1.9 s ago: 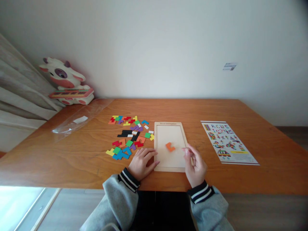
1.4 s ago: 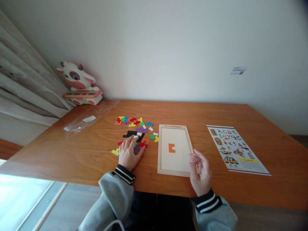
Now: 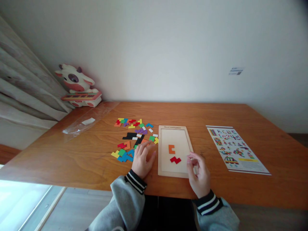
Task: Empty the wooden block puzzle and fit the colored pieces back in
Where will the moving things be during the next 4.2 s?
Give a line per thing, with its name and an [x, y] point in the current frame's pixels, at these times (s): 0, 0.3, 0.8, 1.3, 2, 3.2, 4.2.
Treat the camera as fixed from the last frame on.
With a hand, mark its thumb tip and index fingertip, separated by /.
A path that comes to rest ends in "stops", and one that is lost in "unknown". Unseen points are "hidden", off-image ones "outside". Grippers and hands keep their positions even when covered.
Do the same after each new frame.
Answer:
green square piece: [136, 147] [136, 147] [132, 148] [133, 149] [172, 145] stops
small white rectangular piece: [135, 138] [135, 138] [135, 138] [135, 138] [135, 138] [135, 138] [150, 173]
left hand: [153, 152]/[154, 145] [141, 148]/[131, 136] [138, 148]/[137, 141] [139, 149]/[138, 141] [161, 140]/[159, 127] [146, 141]/[146, 137] [136, 153]/[134, 147]
right hand: [188, 161]/[189, 154] [187, 162]/[188, 155] [188, 162]/[187, 156] [187, 162]/[186, 157] [187, 161]/[185, 158] [185, 162]/[183, 159] [152, 174]/[148, 171]

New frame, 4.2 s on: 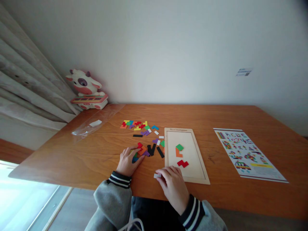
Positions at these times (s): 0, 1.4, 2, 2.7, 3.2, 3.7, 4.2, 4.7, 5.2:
wooden puzzle tray: [183, 153] [183, 153] [183, 153] [183, 153] [183, 153] [182, 153] [187, 153] [198, 154] [175, 152]
small white rectangular piece: [157, 176] [160, 168] [184, 147] stops
blue L-shaped piece: hidden [138, 156] [138, 156] [157, 144] [174, 155] stops
left hand: [142, 155]/[141, 149] [142, 151]/[138, 158] [142, 150]/[138, 154] [163, 138]/[159, 147] [175, 138]/[178, 140] [172, 148]/[172, 142] [164, 144]/[167, 140] [171, 152]/[176, 146] [155, 140]/[159, 136]
right hand: [160, 177]/[156, 174] [161, 169]/[156, 169] [200, 153]/[200, 149] [196, 155]/[194, 152] [194, 156]/[191, 153] [190, 151]/[190, 148] [202, 150]/[199, 144] [208, 153]/[205, 146] [183, 150]/[180, 143]

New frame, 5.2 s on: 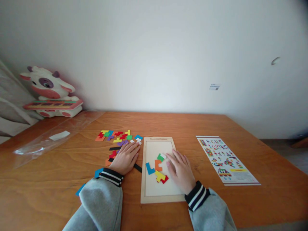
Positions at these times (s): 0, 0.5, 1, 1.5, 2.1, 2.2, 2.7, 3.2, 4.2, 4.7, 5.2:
orange U-shaped piece: [158, 166] [158, 166] [158, 161] [160, 159] [161, 157] [161, 157] [159, 158] [159, 156] [160, 154] [155, 152] [154, 151]
red Z-shaped piece: [164, 179] [164, 179] [164, 179] [164, 179] [164, 179] [164, 179] [164, 179] [162, 172] [166, 171] stops
green square piece: [161, 157] [161, 157] [158, 153] [160, 152] [161, 150] stops
blue L-shaped piece: [150, 169] [150, 169] [150, 169] [150, 169] [149, 169] [149, 169] [149, 169] [149, 165] [156, 165] stops
yellow T-shaped piece: [160, 176] [160, 176] [157, 175] [159, 165] [168, 163] stops
left hand: [138, 155]/[143, 148] [149, 151]/[155, 146] [155, 182]/[156, 160] [157, 169]/[158, 166] [158, 173]/[163, 166] [158, 176]/[164, 166] [156, 175]/[161, 161] [152, 164]/[156, 156] [155, 168]/[158, 164] [154, 163]/[157, 160] [153, 161]/[157, 156]
right hand: [169, 164]/[166, 155] [156, 160]/[157, 152] [160, 156]/[158, 151] [163, 152]/[160, 151] [163, 154]/[158, 153] [163, 154]/[157, 152] [163, 156]/[163, 156] [159, 180]/[162, 162] [162, 161]/[159, 155] [159, 166]/[157, 155] [158, 170]/[156, 161]

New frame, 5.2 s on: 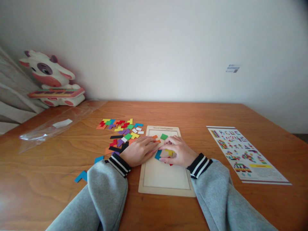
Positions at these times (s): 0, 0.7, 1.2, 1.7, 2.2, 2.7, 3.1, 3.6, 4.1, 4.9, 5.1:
orange U-shaped piece: [156, 139] [156, 139] [156, 141] [156, 143] [159, 146] [159, 146] [159, 145] [157, 146] [156, 144] stops
red Z-shaped piece: [171, 164] [171, 164] [171, 164] [171, 164] [171, 164] [171, 164] [171, 164] [170, 156] [168, 155] [165, 158] [163, 158]
blue L-shaped piece: [158, 155] [163, 155] [164, 151] [166, 146] [164, 145] [164, 145] [164, 146] [162, 148] stops
left hand: [156, 151]/[160, 146] [156, 150]/[159, 146] [155, 150]/[159, 146] [156, 151]/[161, 148] [156, 155]/[163, 151] [157, 155]/[163, 151] [157, 155]/[164, 151] [157, 154]/[162, 151] [156, 153]/[161, 149] stops
right hand: [161, 160]/[159, 150] [162, 156]/[167, 151] [166, 148]/[166, 145] [169, 144]/[165, 143] [168, 144]/[166, 143] [165, 146]/[165, 142] [164, 145]/[165, 142] [163, 157]/[167, 146] [168, 164]/[165, 150] [165, 163]/[168, 155] [162, 165]/[167, 159]

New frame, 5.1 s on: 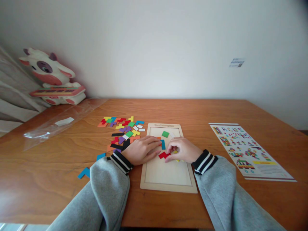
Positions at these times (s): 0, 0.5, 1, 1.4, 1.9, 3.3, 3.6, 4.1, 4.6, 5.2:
orange U-shaped piece: [159, 139] [159, 139] [159, 139] [159, 139] [159, 139] [159, 139] [159, 139] [159, 140] [167, 140] [166, 139]
red Z-shaped piece: [164, 155] [160, 149] [161, 150] [161, 150] [161, 150] [161, 150] [161, 150] [162, 148] [169, 149] [167, 148]
yellow T-shaped piece: [176, 155] [176, 156] [177, 158] [172, 160] [169, 165] [169, 164] [169, 164] hidden hidden [158, 149]
left hand: [159, 152]/[164, 145] [159, 152]/[165, 146] [157, 149]/[164, 146] [157, 149]/[163, 146] [154, 148]/[164, 144] [152, 147]/[164, 142] [157, 148]/[163, 143] [173, 174]/[176, 172] [152, 155]/[163, 153] [159, 151]/[162, 147]
right hand: [163, 162]/[168, 156] [158, 155]/[166, 151] [179, 163]/[173, 155] [174, 162]/[168, 156] [174, 167]/[166, 161] [172, 141]/[165, 136] [170, 146]/[164, 141] [164, 151]/[157, 147] [168, 150]/[164, 147] [167, 152]/[163, 146]

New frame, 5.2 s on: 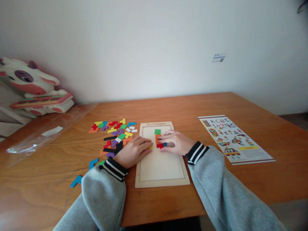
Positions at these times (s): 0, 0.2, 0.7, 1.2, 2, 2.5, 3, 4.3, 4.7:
blue L-shaped piece: [165, 144] [165, 144] [165, 144] [165, 144] [165, 144] [160, 141] stops
yellow T-shaped piece: [151, 148] [152, 149] [157, 153] stops
left hand: [151, 150]/[155, 145] [151, 151]/[155, 149] [153, 155]/[160, 152] [157, 160]/[161, 155] [156, 159]/[163, 147] [156, 160]/[164, 151] stops
right hand: [160, 150]/[156, 144] [160, 150]/[156, 144] [160, 149]/[156, 142] [158, 145]/[154, 141] [166, 131]/[159, 130] [162, 138]/[158, 135] [160, 143]/[158, 139] [162, 142]/[160, 138] [162, 141]/[158, 136]

